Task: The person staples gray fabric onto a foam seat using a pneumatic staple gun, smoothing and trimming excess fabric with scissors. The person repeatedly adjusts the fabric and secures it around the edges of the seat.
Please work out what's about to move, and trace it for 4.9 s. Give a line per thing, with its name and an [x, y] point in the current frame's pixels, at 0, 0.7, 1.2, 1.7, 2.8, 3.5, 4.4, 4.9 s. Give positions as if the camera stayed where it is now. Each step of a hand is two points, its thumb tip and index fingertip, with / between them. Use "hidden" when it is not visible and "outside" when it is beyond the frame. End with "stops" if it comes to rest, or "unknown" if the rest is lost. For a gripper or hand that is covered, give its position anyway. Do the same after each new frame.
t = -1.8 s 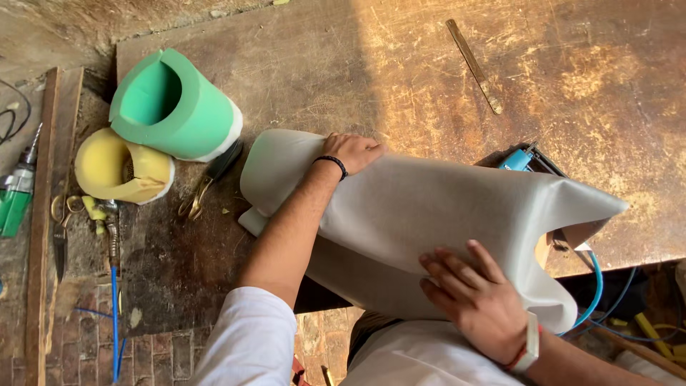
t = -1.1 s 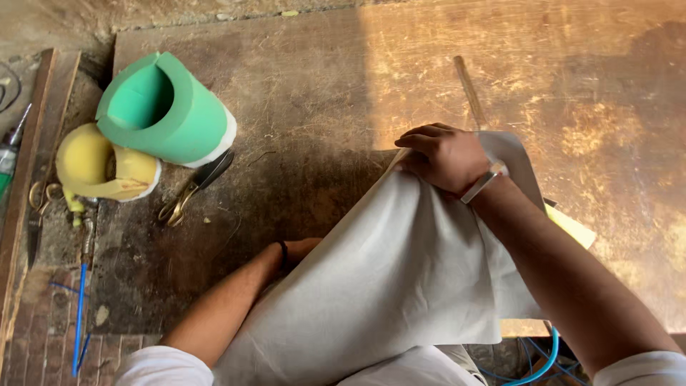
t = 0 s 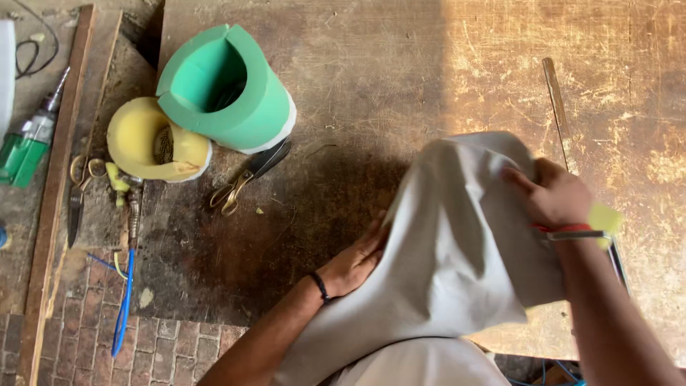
foam seat with gray fabric cover: [445, 252] [436, 234] [418, 254] [417, 249] [440, 240] [460, 236] [483, 267] [485, 273]
left hand: [386, 255]/[392, 221] [362, 256]/[362, 220] [361, 255]/[363, 217] [366, 256]/[366, 219] [435, 263]/[441, 221] [450, 259]/[467, 219] [474, 290]/[510, 259] [500, 310]/[537, 277]
right hand: [507, 172]/[527, 181] [536, 116]/[517, 118] [482, 277]/[485, 255] [461, 206]/[437, 203] [508, 167]/[465, 156] [547, 148]/[550, 144] [560, 295]/[539, 289] [581, 315]/[555, 320]

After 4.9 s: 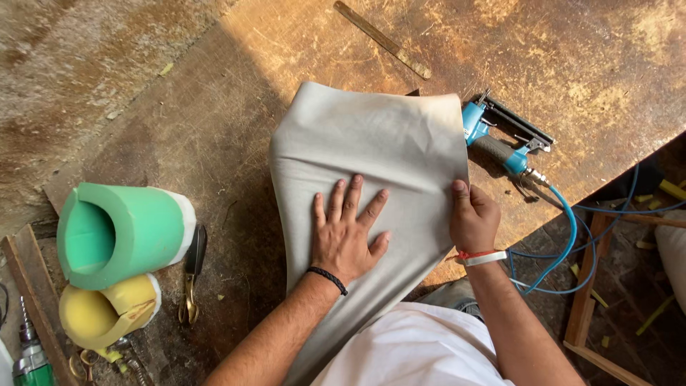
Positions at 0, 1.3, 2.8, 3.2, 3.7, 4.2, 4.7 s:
foam seat with gray fabric cover: [359, 209] [359, 221] [341, 230] [324, 244] [312, 241] [316, 237] [315, 236]
blue pneumatic staple gun: [502, 137] [490, 121] [525, 130] [510, 133] stops
left hand: [385, 231]/[385, 186] [422, 217]/[415, 169] [422, 211]/[405, 165] [375, 257]/[396, 213] [362, 218]/[326, 206] [247, 197]/[257, 211] [420, 147]/[389, 119]
right hand: [459, 180]/[452, 197] [482, 152]/[496, 111] [488, 143]/[493, 98] [453, 139]/[437, 147] [417, 154]/[406, 161] [420, 153]/[423, 147] [428, 155]/[427, 153]

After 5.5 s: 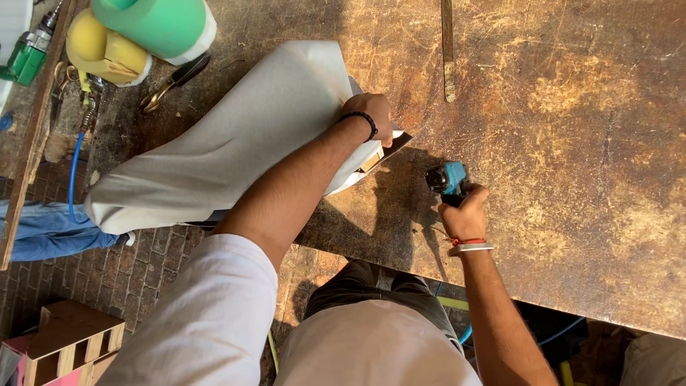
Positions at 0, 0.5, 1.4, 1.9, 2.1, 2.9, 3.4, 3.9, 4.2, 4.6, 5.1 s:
foam seat with gray fabric cover: [247, 139] [251, 143] [253, 145] [248, 142] [235, 142] [229, 121] [218, 124] [211, 120] [208, 117] [217, 115] [223, 111]
blue pneumatic staple gun: [452, 186] [408, 188] [410, 194] [435, 189] [460, 186] [417, 204] stops
left hand: [385, 146]/[384, 123] [386, 145]/[382, 130] [388, 137]/[378, 128] [398, 127]/[385, 123] [383, 146]/[378, 115] [129, 192]/[110, 185] [206, 220]/[177, 177] [215, 217]/[185, 169] [193, 164]/[187, 156] [178, 168]/[171, 165] [176, 175]/[170, 169]
right hand: [440, 202]/[467, 186] [396, 192]/[399, 188] [397, 198]/[399, 194] [422, 200]/[436, 194] [437, 201]/[461, 173] [291, 143]/[301, 143] [209, 182]/[222, 180] [202, 198]/[209, 200] [196, 185]/[177, 131] [195, 155]/[180, 148] [186, 169]/[189, 160]

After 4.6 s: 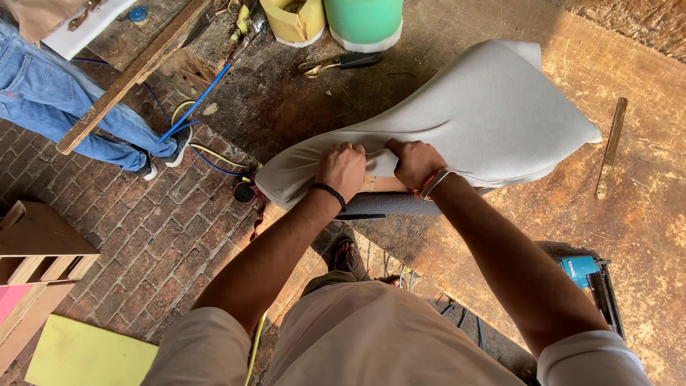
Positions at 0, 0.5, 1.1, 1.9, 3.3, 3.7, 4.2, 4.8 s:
foam seat with gray fabric cover: [439, 134] [441, 133] [441, 136] [435, 151] [444, 163] [443, 164] [438, 162] [430, 171]
blue pneumatic staple gun: [590, 285] [590, 285] [590, 285] [590, 285] [590, 285] [583, 292] [395, 250] [370, 224]
left hand: [355, 158]/[349, 151] [348, 162]/[343, 154] [351, 184]/[352, 179] [419, 114]/[441, 104] [363, 178]/[385, 189] [363, 172]/[387, 186] [347, 168]/[385, 190] [348, 170]/[386, 191]
right hand: [407, 160]/[386, 145] [380, 166]/[374, 156] [367, 176]/[372, 170] [372, 195]/[376, 194] [431, 231]/[428, 220] [546, 302]/[610, 302] [378, 267]/[399, 245] [359, 236]/[368, 229]

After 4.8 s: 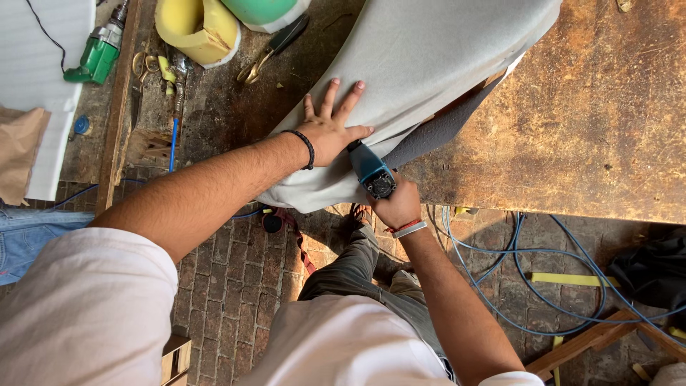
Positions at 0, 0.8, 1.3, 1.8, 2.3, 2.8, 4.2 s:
foam seat with gray fabric cover: [402, 80] [392, 82] [402, 74] [414, 84] [417, 87] [418, 79] [412, 74]
blue pneumatic staple gun: [372, 174] [363, 175] [518, 163] [543, 157] [543, 157] [543, 157] [450, 152]
left hand: [319, 133]/[371, 131] [330, 143]/[370, 132] [365, 153]/[377, 101] [423, 97]/[428, 48] [432, 120]/[446, 68] [422, 134]/[446, 84] [410, 118]/[440, 60]
right hand: [371, 193]/[377, 181] [365, 195]/[368, 178] [498, 177]/[527, 145] [468, 103]/[453, 97] [485, 111]/[468, 117] [479, 108]/[467, 108] [431, 170]/[436, 164]

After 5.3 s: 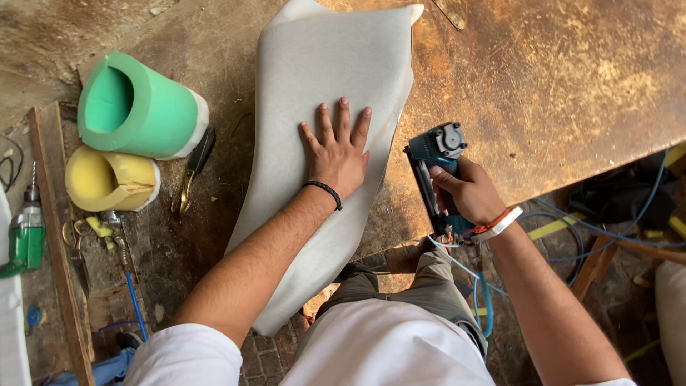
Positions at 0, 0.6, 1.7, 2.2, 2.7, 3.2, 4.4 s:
foam seat with gray fabric cover: [322, 150] [326, 120] [315, 131] [312, 143] [304, 160] [300, 157] [298, 149]
blue pneumatic staple gun: [439, 177] [404, 167] [398, 173] [347, 223] [335, 238] [325, 245] [435, 166]
left hand: [365, 154]/[365, 109] [355, 151]/[352, 104] [316, 142]/[316, 116] [294, 213]/[275, 180] [294, 221]/[278, 181] [288, 230]/[274, 178] [284, 224]/[269, 176]
right hand: [429, 168]/[437, 173] [405, 157]/[387, 159] [392, 170]/[377, 182] [356, 209]/[338, 218] [347, 217]/[353, 232] [339, 224]/[327, 236] [434, 182]/[436, 154]

